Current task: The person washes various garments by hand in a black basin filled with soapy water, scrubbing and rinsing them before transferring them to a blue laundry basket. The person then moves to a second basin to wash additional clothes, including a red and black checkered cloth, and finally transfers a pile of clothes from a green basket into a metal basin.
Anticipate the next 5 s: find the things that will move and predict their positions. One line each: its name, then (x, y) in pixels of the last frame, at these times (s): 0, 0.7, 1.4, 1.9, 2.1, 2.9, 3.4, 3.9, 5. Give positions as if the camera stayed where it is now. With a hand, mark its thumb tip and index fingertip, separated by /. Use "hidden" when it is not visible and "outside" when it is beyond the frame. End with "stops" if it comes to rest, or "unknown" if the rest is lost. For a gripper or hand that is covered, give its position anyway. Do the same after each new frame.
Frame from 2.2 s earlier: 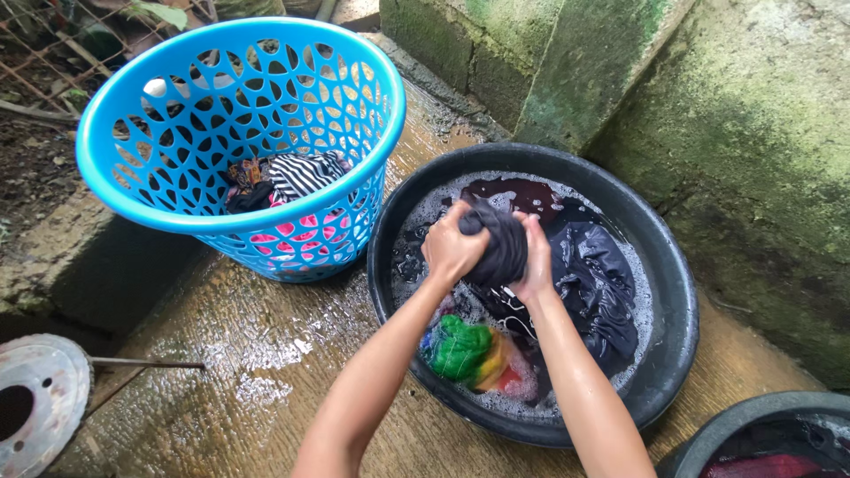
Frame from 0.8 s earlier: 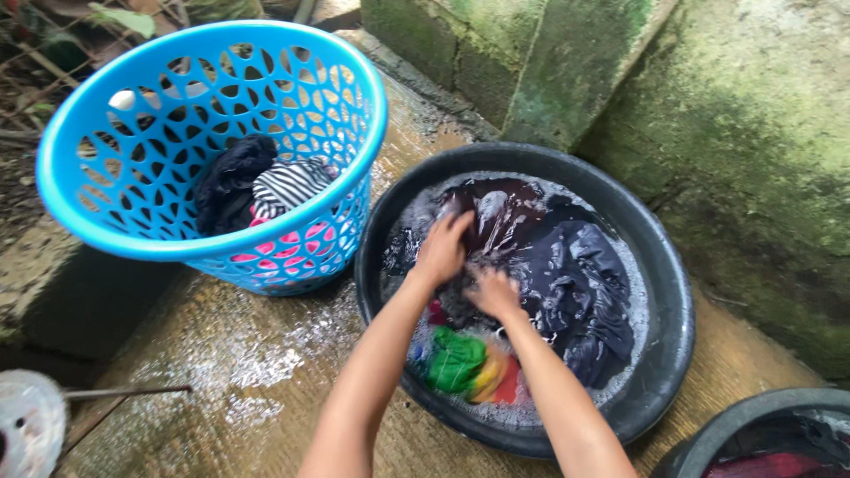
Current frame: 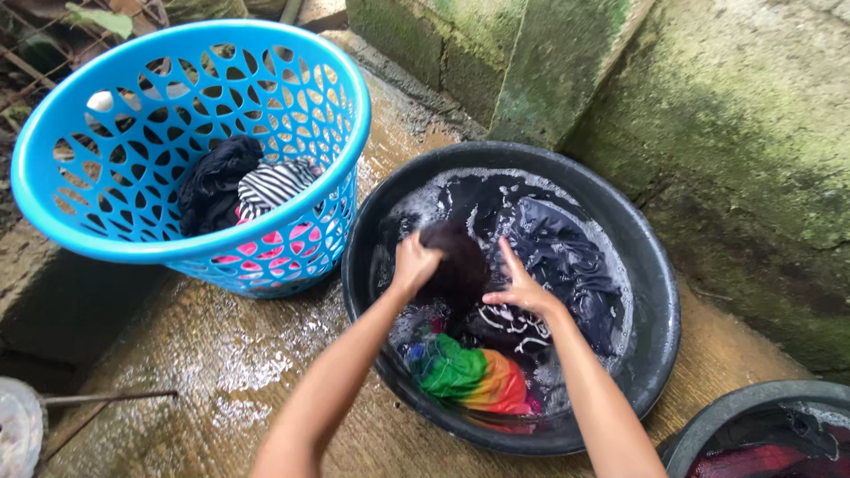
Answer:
dark brown garment: (454, 262) (504, 203) (514, 256) (225, 85) (242, 181) (291, 168) stops
black garment with white print: (511, 329) (511, 329) (511, 329) (511, 329) (511, 329) (467, 274) (488, 279) (456, 285) (493, 279)
left hand: (443, 250)/(435, 233) (451, 167)/(483, 190) (496, 234)/(479, 222) (226, 123)/(281, 84) (285, 119)/(300, 127) (445, 248)/(451, 206) (449, 289)/(436, 250) (431, 257)/(429, 249) (491, 262)/(483, 253)
right hand: (486, 303)/(504, 242) (536, 213)/(542, 183) (509, 213)/(504, 202) (415, 196)/(418, 131) (485, 270)/(481, 225) (465, 234)/(463, 222) (505, 248)/(509, 232) (473, 304)/(480, 264) (499, 246)/(474, 242)

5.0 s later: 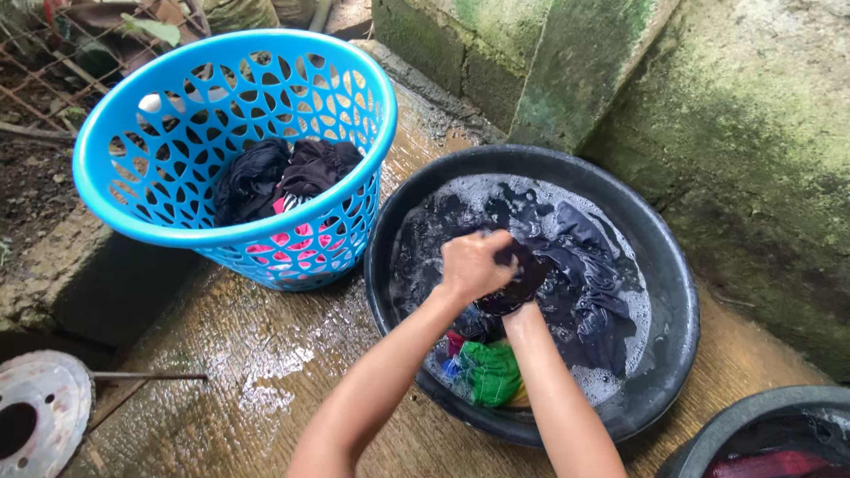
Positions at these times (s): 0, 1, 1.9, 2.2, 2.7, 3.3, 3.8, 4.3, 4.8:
black garment with white print: (511, 276) (269, 127) stops
rainbow-colored garment: (489, 372) (489, 372) (489, 372) (493, 351) (484, 349) (459, 344) stops
small black ribbed cloth: hidden hidden hidden hidden hidden hidden (476, 271) (508, 221) (471, 267)
left hand: (510, 258)/(503, 249) (402, 154)/(400, 151) (491, 357)/(481, 311) (468, 295)/(457, 281) (479, 292)/(488, 314) (454, 306)/(447, 291) (465, 272)/(461, 265) (451, 180)/(475, 194) (462, 247)/(472, 251)
right hand: (518, 245)/(494, 240) (494, 242)/(483, 237) (494, 243)/(521, 220) (516, 299)/(531, 276) (470, 281)/(485, 284) (488, 302)/(496, 279) (486, 288)/(496, 250) (557, 221)/(534, 204) (475, 269)/(474, 258)

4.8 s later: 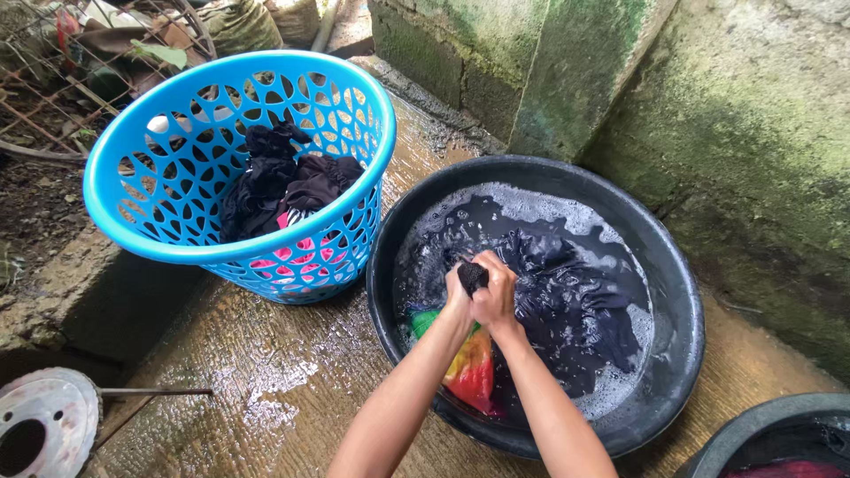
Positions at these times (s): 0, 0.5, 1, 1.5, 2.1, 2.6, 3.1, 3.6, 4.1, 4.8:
small black ribbed cloth: (473, 278) (441, 190) (300, 197) stops
large slate-blue garment: (568, 292) (568, 292) (568, 292) (564, 300) (534, 259) (548, 266) (513, 309) (516, 287) (555, 217) (555, 272)
left hand: (464, 258)/(474, 261) (390, 178)/(419, 171) (353, 122)/(287, 132) (495, 340)/(498, 300) (499, 284)/(468, 252) (496, 254)/(480, 215) (480, 319)/(476, 290) (530, 224)/(507, 232) (476, 193)/(487, 202) (546, 287)/(554, 263)
right hand: (475, 281)/(474, 269) (455, 219)/(474, 166) (480, 276)/(483, 243) (501, 302)/(521, 277) (569, 243)/(561, 235) (584, 245)/(603, 230) (514, 308)/(512, 293) (501, 325)/(527, 266) (600, 203)/(588, 188) (536, 244)/(523, 240)

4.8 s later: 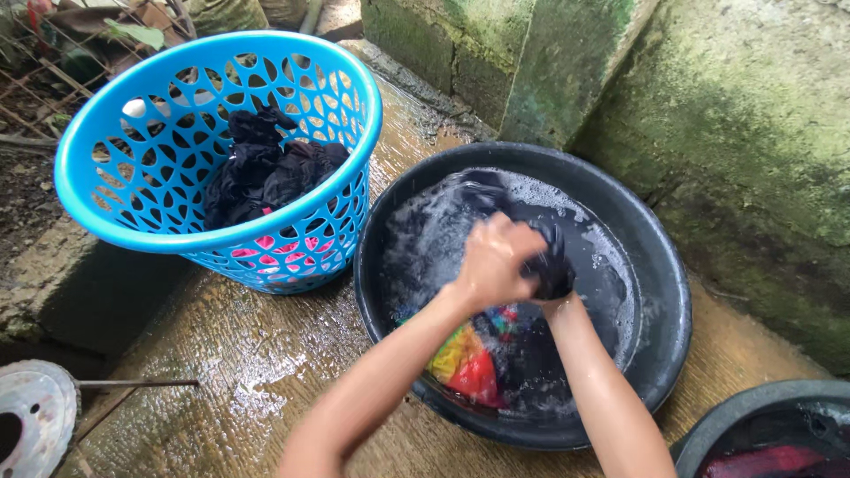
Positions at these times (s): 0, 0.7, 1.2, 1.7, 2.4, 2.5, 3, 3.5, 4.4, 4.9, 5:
rainbow-colored garment: (465, 360) (465, 360) (465, 360) (465, 345) (484, 291) (482, 278) (462, 264) (500, 267) (510, 245) (483, 286) (479, 253)
large slate-blue garment: (542, 259) (500, 262) (268, 184) stops
left hand: (533, 274)/(540, 249) (502, 336)/(513, 326) (306, 132)/(246, 88) (454, 323)/(441, 297) (477, 272)/(474, 261) (471, 259)/(468, 237) (451, 322)/(459, 295) (497, 260)/(491, 257) (513, 243)/(506, 223) (511, 327)/(521, 323) (499, 297)/(504, 293)
right hand: (525, 231)/(512, 227) (495, 203)/(476, 200) (417, 169)/(407, 151) (477, 330)/(490, 295) (557, 247)/(561, 258) (575, 247)/(581, 259) (475, 310)/(480, 266) (477, 297)/(501, 261) (502, 225)/(496, 224) (475, 260)/(475, 262) (475, 235)/(467, 222)

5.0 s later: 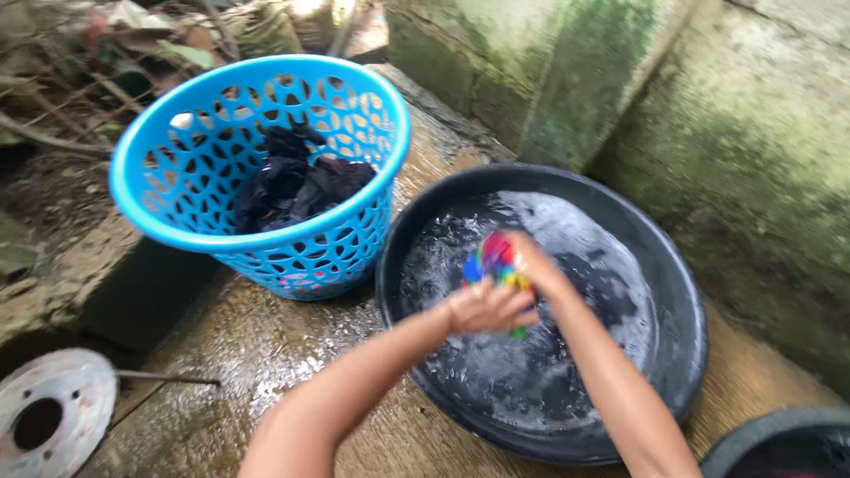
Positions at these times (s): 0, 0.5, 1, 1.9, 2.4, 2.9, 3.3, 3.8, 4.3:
rainbow-colored garment: (497, 270) (291, 196) stops
small dark sock: hidden hidden hidden (498, 337) (512, 328) (543, 290) (512, 289) (498, 306) (412, 119)
left hand: (517, 311)/(523, 308) (395, 170)/(370, 116) (481, 283)/(490, 259) (508, 294)/(508, 299) (509, 303)/(511, 304) (545, 280)/(503, 270) (503, 268)/(504, 271) (484, 297)/(491, 302) (399, 89)/(387, 114)
right hand: (494, 252)/(486, 239) (457, 189)/(448, 169) (540, 285)/(568, 281) (502, 286)/(505, 295) (537, 295)/(522, 291) (563, 283)/(545, 279) (495, 288)/(510, 284) (490, 297)/(491, 301) (425, 110)/(415, 93)

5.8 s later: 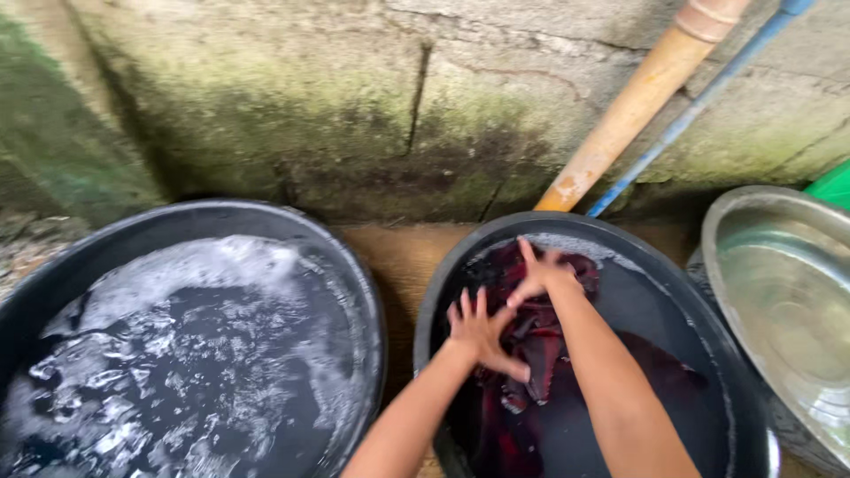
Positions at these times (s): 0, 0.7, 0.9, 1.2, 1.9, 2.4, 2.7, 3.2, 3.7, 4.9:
red and black checkered cloth: (534, 325) (518, 337) (498, 316) (441, 299) (327, 368) (208, 369) (188, 352) (148, 364) stops
small black cloth: hidden hidden hidden hidden hidden hidden hidden (201, 440) (200, 430) outside
left hand: (516, 380)/(509, 300) (501, 329)/(485, 300) (494, 317)/(476, 295) (435, 297)/(402, 257) (202, 354)/(206, 363) (99, 393)/(84, 395) (165, 398)/(103, 388) (165, 414)/(152, 416) (205, 400)/(215, 400) outside
right hand: (519, 302)/(517, 248) (501, 290)/(502, 289) (492, 267)/(489, 268) (458, 230)/(461, 216) (405, 387)/(350, 307) (244, 319)/(221, 306) (246, 416)/(205, 347) (245, 345)/(215, 313) (176, 419)/(168, 399) (107, 325)/(103, 311)

